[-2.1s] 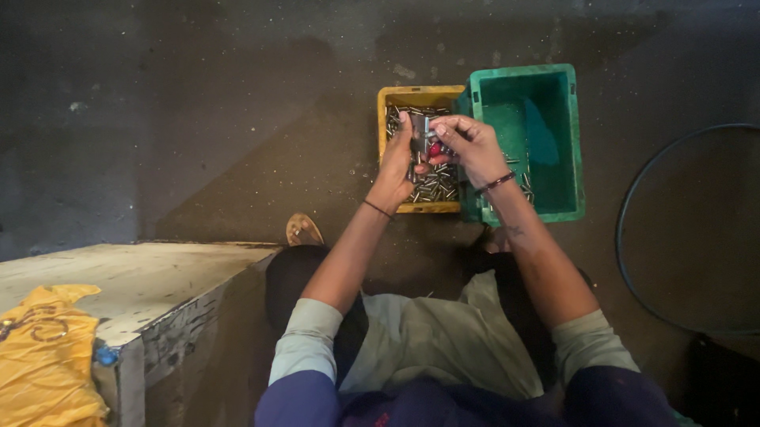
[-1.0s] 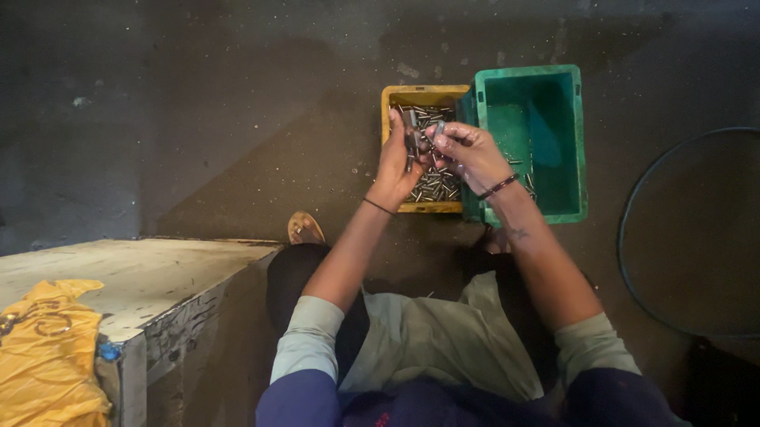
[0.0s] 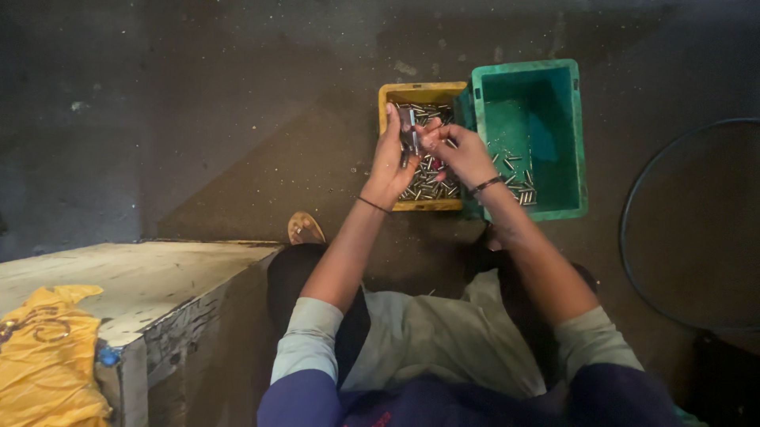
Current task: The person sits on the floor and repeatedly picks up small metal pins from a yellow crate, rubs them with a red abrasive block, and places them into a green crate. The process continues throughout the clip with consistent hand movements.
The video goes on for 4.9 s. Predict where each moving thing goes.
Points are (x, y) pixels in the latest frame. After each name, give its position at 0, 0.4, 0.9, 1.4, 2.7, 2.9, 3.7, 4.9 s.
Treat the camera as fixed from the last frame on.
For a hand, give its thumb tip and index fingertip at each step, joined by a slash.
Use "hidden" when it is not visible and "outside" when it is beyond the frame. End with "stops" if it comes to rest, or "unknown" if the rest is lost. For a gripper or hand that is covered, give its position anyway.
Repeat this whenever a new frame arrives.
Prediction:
handful of small metal pins: (411, 146) (412, 148) (418, 154) (415, 148) (429, 145) (417, 146) (419, 148) (411, 151)
left hand: (385, 106)/(413, 124) (387, 110)/(419, 124) (400, 110)/(423, 128) (392, 104)/(426, 116) (384, 105)/(411, 109) (389, 105)/(421, 112) (395, 108)/(428, 117) (389, 102)/(423, 108)
right hand: (425, 141)/(429, 140) (417, 154)/(424, 144) (431, 140)/(425, 134) (433, 132)/(428, 138) (442, 124)/(433, 131) (431, 135)/(429, 130) (430, 136)/(427, 133) (425, 137)/(425, 138)

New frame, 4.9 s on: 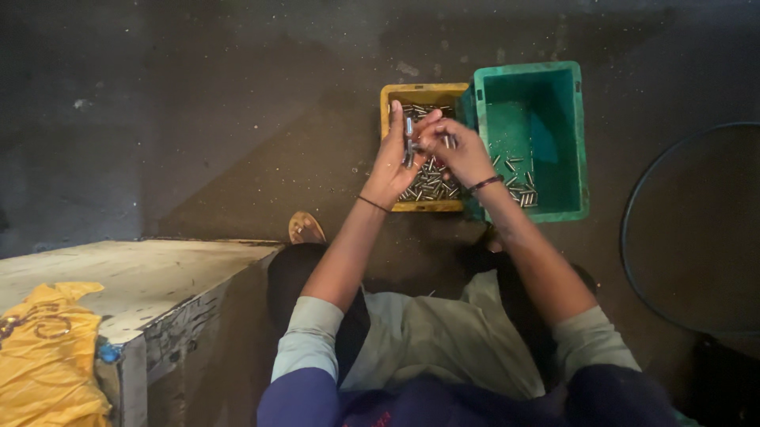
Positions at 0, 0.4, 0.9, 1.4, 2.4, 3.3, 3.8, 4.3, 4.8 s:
left hand: (391, 103)/(425, 109) (392, 107)/(428, 121) (399, 108)/(433, 120) (375, 102)/(413, 108) (392, 109)/(425, 121) (383, 103)/(404, 128) (395, 107)/(426, 121) (386, 111)/(413, 109) (387, 110)/(415, 116)
right hand: (426, 138)/(427, 139) (424, 157)/(423, 156) (429, 142)/(421, 136) (433, 136)/(432, 136) (426, 139)/(422, 134) (412, 155)/(417, 142) (427, 141)/(426, 135) (436, 133)/(432, 135) (422, 143)/(420, 141)

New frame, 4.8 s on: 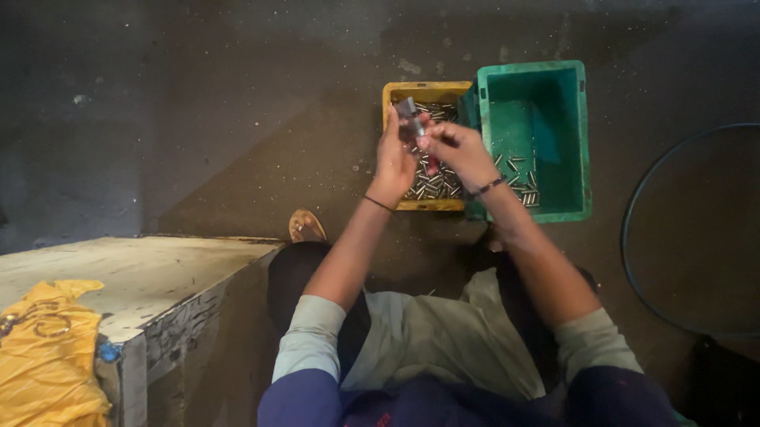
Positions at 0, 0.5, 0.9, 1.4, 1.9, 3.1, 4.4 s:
flat dark metal gauge: (408, 116) (420, 129) (405, 122) (422, 130) (415, 126) (419, 127) (410, 126)
left hand: (389, 108)/(417, 114) (399, 107)/(422, 124) (386, 108)/(409, 118) (405, 116)/(424, 134) (399, 112)/(419, 130) (404, 111)/(422, 126) (394, 109)/(415, 127)
right hand: (424, 142)/(422, 139) (432, 137)/(427, 129) (471, 112)/(470, 102) (484, 163)/(490, 141) (479, 200)/(478, 179) (482, 197)/(494, 162) (583, 81)/(556, 90)

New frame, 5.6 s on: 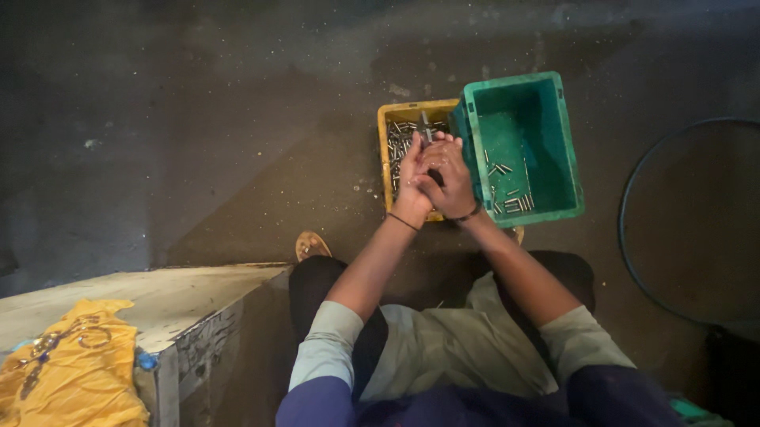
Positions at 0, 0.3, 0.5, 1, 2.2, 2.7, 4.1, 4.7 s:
flat dark metal gauge: (425, 127) (425, 142) (424, 151) (427, 148) (412, 144) (408, 142) (388, 143) (415, 144)
handful of small metal pins: (451, 169) (429, 180) (431, 181) (425, 185) (414, 182) (414, 179) (401, 165) (417, 173)
left hand: (412, 128)/(438, 136) (415, 143)/(435, 143) (410, 139)/(431, 151) (413, 139)/(438, 153) (396, 139)/(412, 150) (393, 145)/(414, 156) (372, 142)/(397, 143) (397, 134)/(419, 148)
right hand: (413, 177)/(425, 168) (418, 164)/(426, 156) (455, 125)/(459, 125) (443, 153)/(443, 141) (440, 152)/(433, 153) (427, 162)/(424, 156) (408, 187)/(409, 172) (436, 151)/(429, 147)

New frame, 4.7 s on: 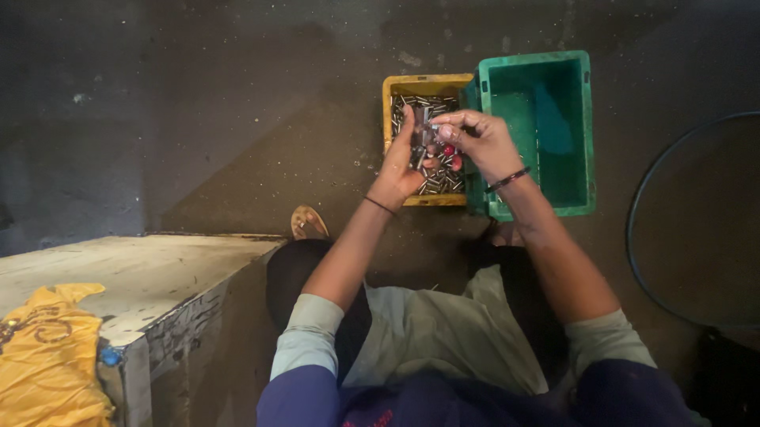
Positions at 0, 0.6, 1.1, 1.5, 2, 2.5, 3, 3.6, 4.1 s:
left hand: (404, 108)/(426, 125) (410, 105)/(434, 122) (406, 103)/(423, 128) (399, 103)/(420, 128) (409, 105)/(428, 127) (409, 105)/(429, 125) (407, 102)/(438, 118) (420, 107)/(457, 118) (404, 106)/(425, 125)
right hand: (443, 131)/(436, 126) (448, 134)/(442, 129) (475, 103)/(459, 121) (451, 120)/(444, 126) (445, 133)/(439, 128) (442, 131)/(435, 127) (454, 126)/(443, 129) (440, 146)/(438, 147) (447, 137)/(441, 129)

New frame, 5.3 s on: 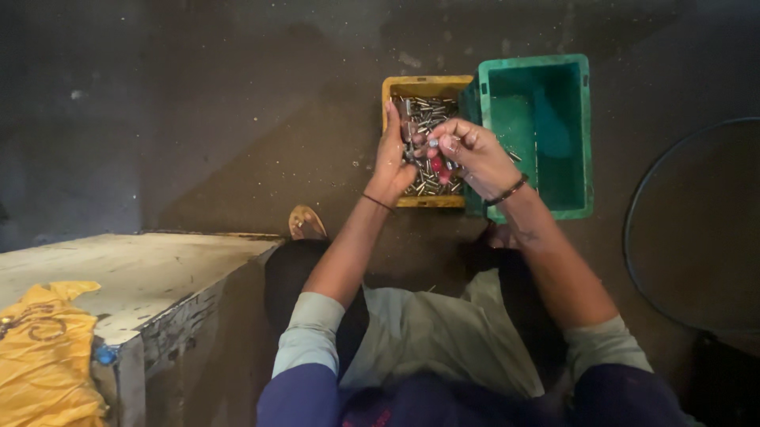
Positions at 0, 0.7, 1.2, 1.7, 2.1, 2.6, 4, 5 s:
flat dark metal gauge: (405, 116) (397, 117) (414, 127) (421, 130) (389, 122) (397, 122) (407, 123) (407, 124)
handful of small metal pins: (413, 151) (409, 145) (418, 154) (422, 160) (402, 137) (408, 147) stops
left hand: (387, 103)/(406, 121) (379, 108)/(406, 125) (395, 106)/(423, 127) (399, 109)/(426, 135) (369, 106)/(391, 124) (380, 108)/(405, 125) (387, 100)/(415, 121) (388, 101)/(418, 123)
right hand: (443, 141)/(438, 142) (427, 145)/(428, 140) (434, 141)/(429, 130) (431, 139)/(427, 134) (437, 139)/(436, 120) (426, 152)/(422, 141) (413, 165)/(419, 156) (438, 138)/(431, 133)

